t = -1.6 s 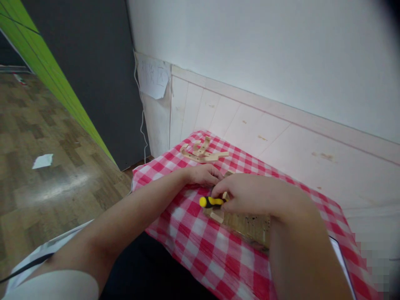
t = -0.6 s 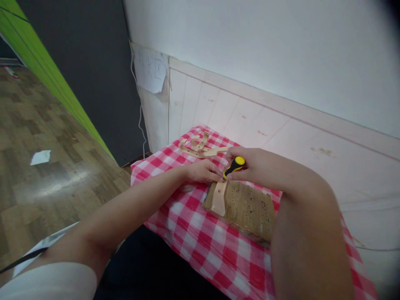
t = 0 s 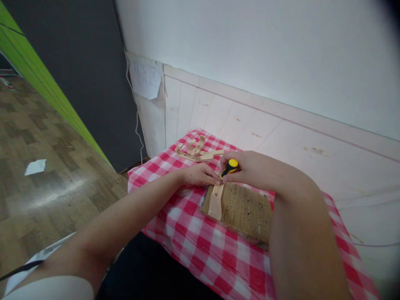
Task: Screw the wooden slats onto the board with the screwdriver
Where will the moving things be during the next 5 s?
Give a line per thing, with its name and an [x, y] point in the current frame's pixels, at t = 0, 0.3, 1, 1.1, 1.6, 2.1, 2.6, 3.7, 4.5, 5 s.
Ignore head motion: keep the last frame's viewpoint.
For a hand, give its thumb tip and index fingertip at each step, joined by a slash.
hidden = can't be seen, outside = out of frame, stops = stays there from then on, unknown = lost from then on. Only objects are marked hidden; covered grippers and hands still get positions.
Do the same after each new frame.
right hand: [223, 178]/[222, 174] [220, 173]/[224, 172] [224, 173]/[231, 176] [219, 166]/[231, 172] [230, 164]/[232, 172] [238, 162]/[231, 166] [232, 157]/[226, 160] [232, 157]/[233, 163] [228, 155]/[230, 161] [228, 156]/[221, 159]

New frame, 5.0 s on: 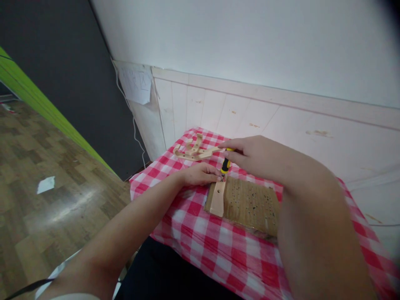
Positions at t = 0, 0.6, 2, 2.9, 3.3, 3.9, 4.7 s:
right hand: [225, 152]/[219, 155] [228, 155]/[229, 162] [220, 155]/[223, 159] [224, 151]/[227, 158] [224, 149]/[232, 157] [222, 152]/[224, 155] [218, 155]/[225, 161]

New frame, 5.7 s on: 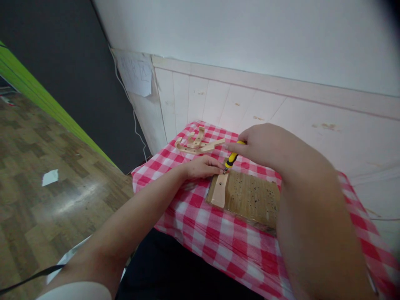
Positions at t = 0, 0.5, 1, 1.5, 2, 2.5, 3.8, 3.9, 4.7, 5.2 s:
right hand: [229, 144]/[239, 151] [227, 148]/[240, 153] [231, 148]/[240, 155] [229, 149]/[240, 157] [228, 149]/[235, 154] [224, 148]/[230, 151] [228, 143]/[240, 149] [227, 143]/[232, 149] [216, 146]/[238, 157] [220, 146]/[240, 157]

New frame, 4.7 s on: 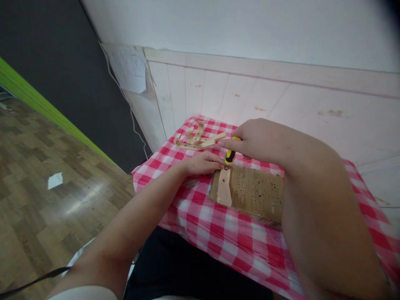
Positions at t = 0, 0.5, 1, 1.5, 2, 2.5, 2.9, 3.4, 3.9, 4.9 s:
yellow and black screwdriver: [231, 153] [232, 152] [235, 152] [236, 152] [236, 155] [237, 156] [243, 151] [248, 140] [257, 125] [242, 127]
left hand: [226, 168]/[230, 172] [226, 168]/[229, 173] [226, 168]/[229, 172] [226, 168]/[228, 172] [226, 168]/[228, 171] [226, 168]/[228, 171] [225, 168]/[229, 170] [218, 173]/[230, 169] [223, 167]/[215, 164] [224, 162]/[211, 163]
right hand: [216, 142]/[239, 152] [219, 141]/[241, 152] [230, 146]/[231, 152] [230, 141]/[235, 146] [226, 142]/[245, 150] [229, 146]/[245, 151] [237, 135]/[256, 145] unknown

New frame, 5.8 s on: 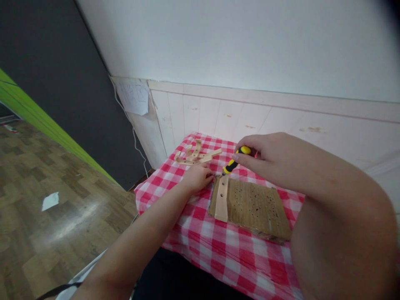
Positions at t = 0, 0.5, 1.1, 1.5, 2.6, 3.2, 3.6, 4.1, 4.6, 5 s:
yellow and black screwdriver: [234, 162] [232, 162] [237, 169] [239, 173] [246, 169] [246, 170] [245, 170] [245, 171] [242, 173] [238, 175]
left hand: [215, 177]/[214, 179] [213, 177]/[212, 178] [209, 167]/[209, 169] [222, 177]/[221, 172] [222, 176]/[223, 174] [219, 176]/[216, 173] [222, 182]/[218, 181] [225, 194]/[221, 193] stops
right hand: [234, 154]/[240, 160] [232, 154]/[238, 160] [237, 162]/[243, 168] [239, 167]/[244, 174] [248, 162]/[256, 171] [249, 166]/[257, 172] [247, 166]/[255, 173] [249, 165]/[256, 173] [244, 167]/[251, 175] [239, 167]/[245, 175]

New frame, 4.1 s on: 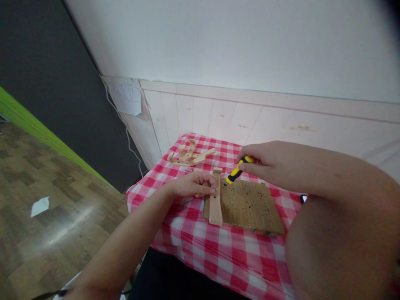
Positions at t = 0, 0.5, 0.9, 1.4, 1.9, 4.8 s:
yellow and black screwdriver: [237, 171] [234, 173] [229, 174] [230, 176] [227, 177] [220, 173]
left hand: [218, 194]/[215, 193] [218, 198]/[215, 196] [217, 196]/[215, 196] [218, 199]/[218, 198] [218, 200]/[220, 201] [218, 202]/[219, 201]
right hand: [240, 164]/[247, 172] [236, 166]/[242, 174] [230, 167]/[236, 175] [232, 168]/[238, 174] [228, 170]/[233, 177] [214, 159]/[219, 167]

